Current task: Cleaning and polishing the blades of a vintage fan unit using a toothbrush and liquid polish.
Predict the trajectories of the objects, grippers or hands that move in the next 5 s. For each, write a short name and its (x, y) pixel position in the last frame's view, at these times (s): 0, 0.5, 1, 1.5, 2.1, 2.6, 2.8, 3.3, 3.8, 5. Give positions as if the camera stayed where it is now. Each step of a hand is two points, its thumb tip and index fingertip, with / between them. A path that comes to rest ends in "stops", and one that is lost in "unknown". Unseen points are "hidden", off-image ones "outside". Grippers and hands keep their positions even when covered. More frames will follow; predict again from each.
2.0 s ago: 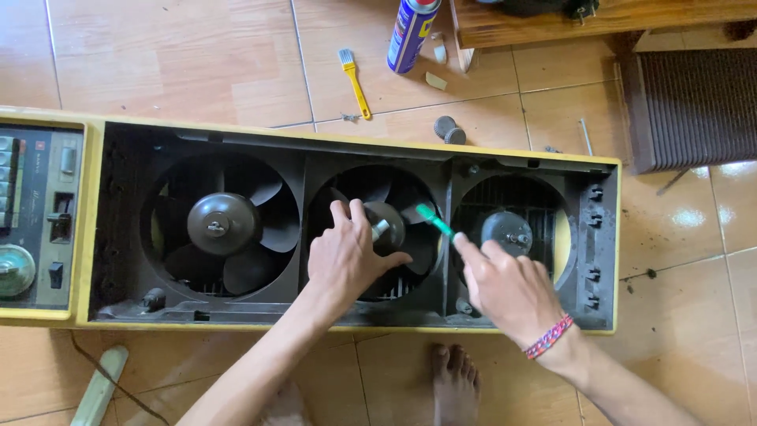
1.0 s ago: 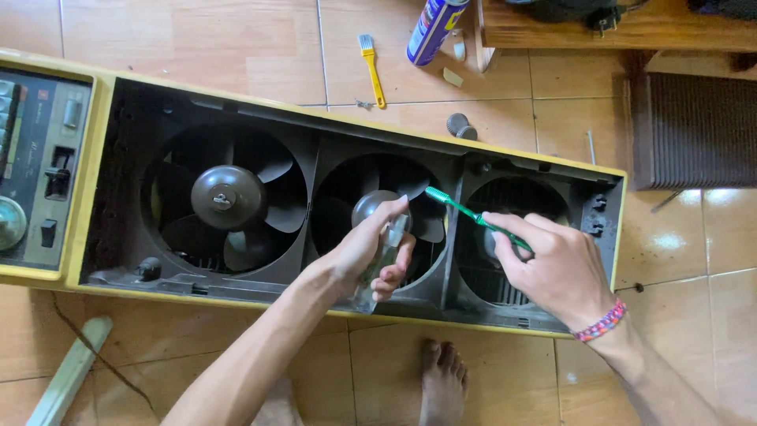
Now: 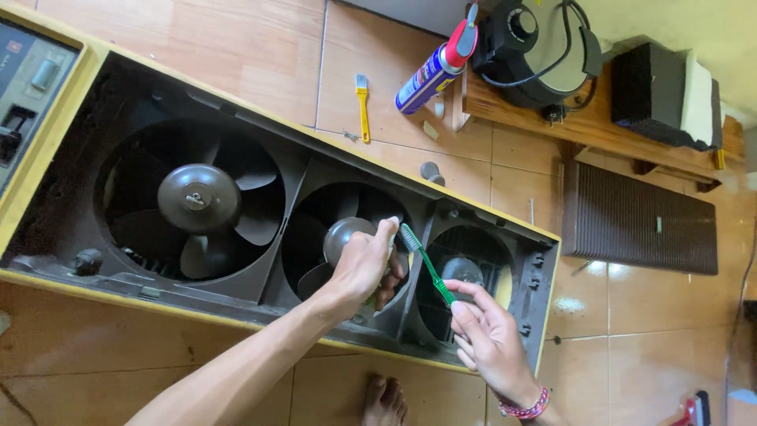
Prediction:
green toothbrush: (435, 278) (446, 258) (441, 267) (441, 254) (473, 217) (447, 242) (449, 229) (448, 252) (440, 266) (406, 306)
small clear spray bottle with green label: (381, 275) (367, 273) (327, 282) (326, 284) (325, 276) (321, 272) stops
left hand: (389, 221)/(392, 277) (381, 214)/(382, 273) (344, 221)/(352, 267) (348, 235)/(358, 257) (346, 232)/(358, 250) (342, 228)/(353, 247) (340, 228)/(351, 247) (343, 227)/(355, 247) (342, 227)/(354, 248) (335, 224)/(350, 243)
right hand: (457, 311)/(443, 284) (471, 288)/(458, 263) (469, 275)/(453, 267) (471, 265)/(461, 261) (494, 233)/(491, 233) (466, 248)/(470, 249) (469, 237)/(471, 235) (465, 257)/(471, 257) (460, 278)/(470, 279) (433, 318)/(431, 322)

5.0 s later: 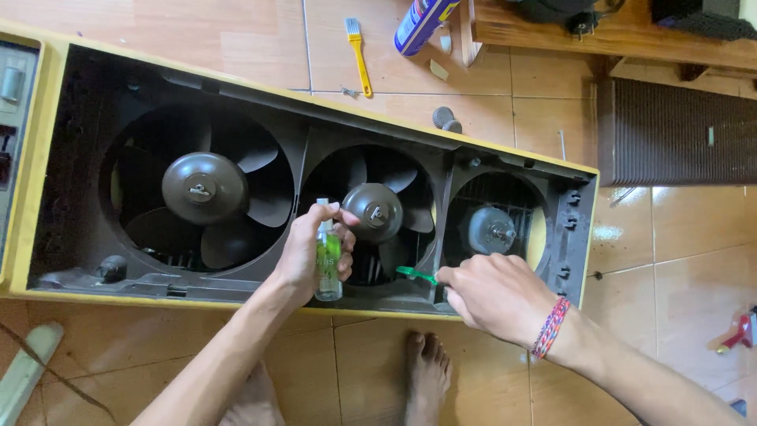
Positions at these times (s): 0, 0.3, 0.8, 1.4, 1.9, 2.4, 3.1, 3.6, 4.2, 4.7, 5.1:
green toothbrush: (426, 277) (409, 289) (414, 281) (389, 291) (379, 293) (364, 292) (352, 279) (344, 269) (338, 280) (324, 236) (377, 219)
small clear spray bottle with green label: (328, 253) (325, 253) (306, 245) (290, 242) (281, 242) (273, 244) (254, 245) (248, 244) (253, 244) (253, 248) (259, 254)
left hand: (335, 202)/(356, 220) (331, 200)/(353, 218) (300, 194)/(333, 211) (282, 182)/(318, 208) (267, 184)/(308, 207) (257, 185)/(300, 207) (235, 182)/(281, 202) (224, 177)/(273, 200) (230, 179)/(279, 202) (234, 181)/(279, 204) (257, 172)/(294, 240)
right hand: (456, 287)/(455, 290) (440, 296)/(433, 298) (444, 287)/(432, 280) (417, 297)/(402, 293) (410, 302)/(394, 296) (394, 305)/(395, 313) (388, 306)/(371, 276) (370, 281)/(361, 271) (353, 328)/(347, 288) (350, 282)/(338, 239) (411, 234)/(388, 225)

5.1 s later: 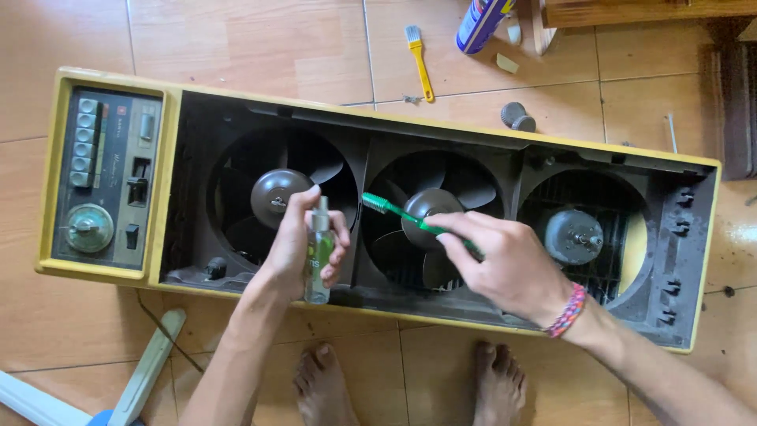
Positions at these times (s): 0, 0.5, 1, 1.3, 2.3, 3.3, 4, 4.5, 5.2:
green toothbrush: (414, 220) (408, 230) (410, 235) (415, 236) (380, 219) (374, 168) (417, 139) (375, 190) (435, 141)
small clear spray bottle with green label: (318, 253) (348, 252) (352, 249) (347, 254) (298, 291) (293, 294) stops
left hand: (313, 184)/(347, 241) (349, 186)/(372, 247) (350, 189)/(373, 242) (341, 191)/(370, 246) (271, 233)/(319, 277) (256, 237)/(313, 283) stops
right hand: (447, 233)/(426, 225) (443, 254)/(424, 238) (441, 260)/(421, 245) (455, 254)/(440, 241) (367, 229)/(361, 229) (368, 171)/(361, 179) (411, 139)/(401, 145) (369, 191)/(355, 199) (422, 141)/(415, 149)

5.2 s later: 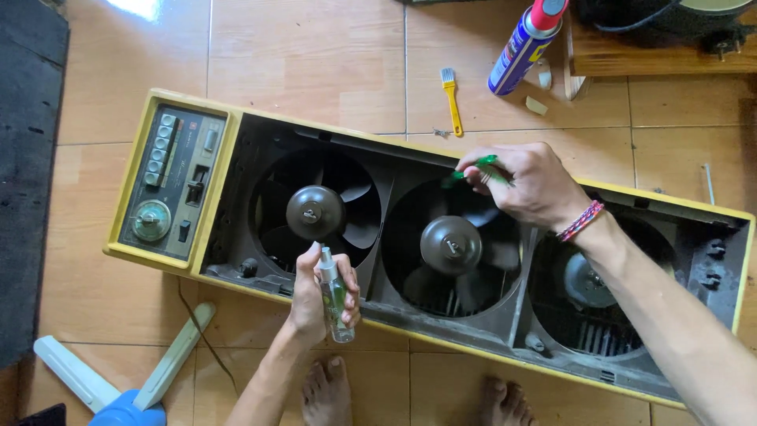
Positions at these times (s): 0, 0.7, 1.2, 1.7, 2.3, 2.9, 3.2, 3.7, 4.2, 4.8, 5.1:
green toothbrush: (479, 167) (505, 172) (522, 176) (526, 161) (486, 172) (516, 170) (535, 164) (526, 172) (557, 173) (582, 192) (566, 204)
left hand: (310, 240)/(353, 290) (305, 238)/(347, 288) (308, 236)/(349, 285) (310, 236)/(351, 285) (314, 236)/(354, 285) (311, 236)/(354, 284) (311, 235)/(352, 284) (312, 236)/(344, 283) (307, 234)/(339, 283) stops
right hand: (467, 166)/(459, 173) (498, 172)/(493, 172) (523, 170)/(517, 177) (524, 155)/(516, 160) (476, 169)/(473, 169) (515, 161)/(507, 168) (537, 156)/(529, 163) (529, 171)/(516, 168) (566, 167)/(554, 162) (591, 195)/(592, 186) (597, 218)/(593, 213)

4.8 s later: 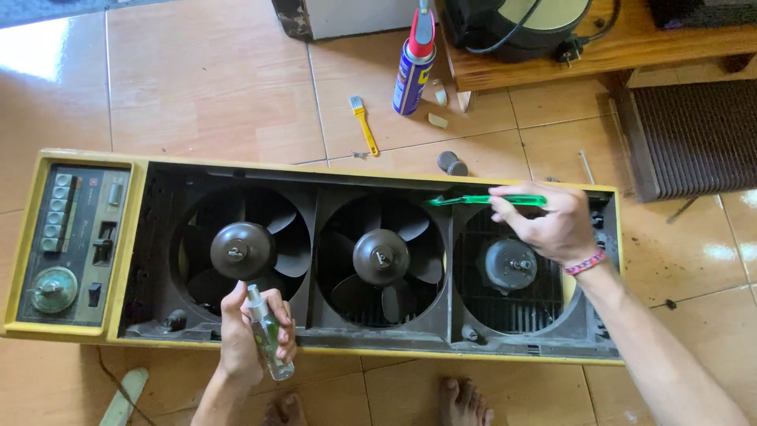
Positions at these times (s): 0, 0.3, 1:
green toothbrush: (487, 200) (481, 213) (472, 193)
right hand: (495, 202)/(493, 194) (507, 221)/(503, 216) (507, 190)/(501, 189)

